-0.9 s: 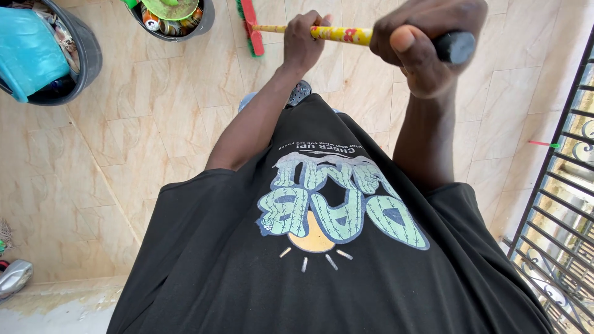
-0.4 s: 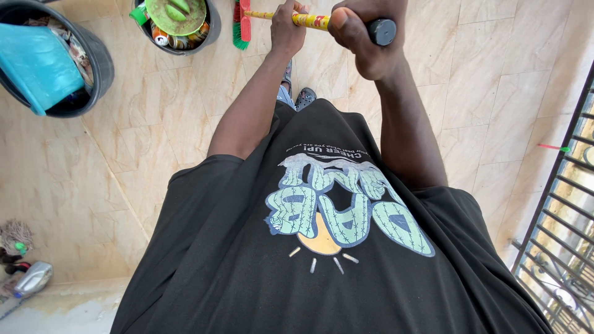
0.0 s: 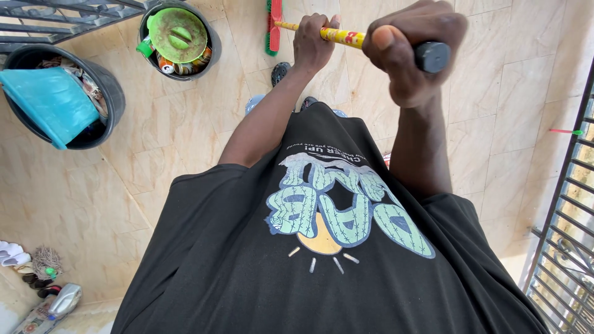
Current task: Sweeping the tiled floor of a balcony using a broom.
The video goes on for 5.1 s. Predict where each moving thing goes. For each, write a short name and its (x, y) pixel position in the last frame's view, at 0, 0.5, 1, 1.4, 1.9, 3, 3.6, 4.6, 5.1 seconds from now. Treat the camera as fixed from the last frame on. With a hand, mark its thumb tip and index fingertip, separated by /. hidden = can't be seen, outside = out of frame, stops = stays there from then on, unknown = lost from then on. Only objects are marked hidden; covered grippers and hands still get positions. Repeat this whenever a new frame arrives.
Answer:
broom with yellow floral handle and red head: (321, 33) outside outside outside outside (358, 41) (366, 73) (365, 88) (386, 101)
left hand: (337, 17)/(323, 32) outside/(274, 8) outside outside outside (360, 49)/(354, 50) (368, 68)/(351, 68) (357, 78)/(351, 76) (383, 97)/(365, 94)
right hand: (387, 33)/(383, 54) outside outside outside outside (446, 82)/(428, 101) (474, 141)/(452, 145) (432, 150)/(411, 169) (482, 197)/(470, 190)

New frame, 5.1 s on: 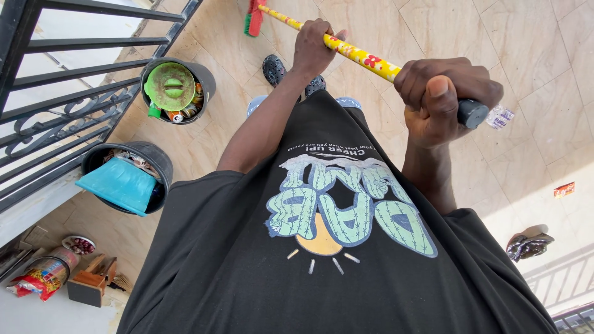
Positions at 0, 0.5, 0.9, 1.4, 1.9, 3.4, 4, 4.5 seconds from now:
broom with yellow floral handle and red head: (327, 40) (307, 58) (358, 39) (332, 58) (350, 51) (337, 53) (374, 121) (340, 176)
left hand: (346, 34)/(327, 42) (313, 47)/(300, 55) (362, 28)/(348, 39) (336, 62)/(326, 61) (351, 49)/(342, 56) (338, 80)/(336, 76) (366, 111)/(369, 110) (337, 161)/(340, 156)
right hand: (441, 91)/(434, 90) (382, 57)/(384, 83) (412, 53)/(414, 75) (468, 48)/(455, 47) (418, 47)/(416, 69) (386, 37)/(390, 35) (396, 199)/(388, 198) (380, 238)/(371, 244)

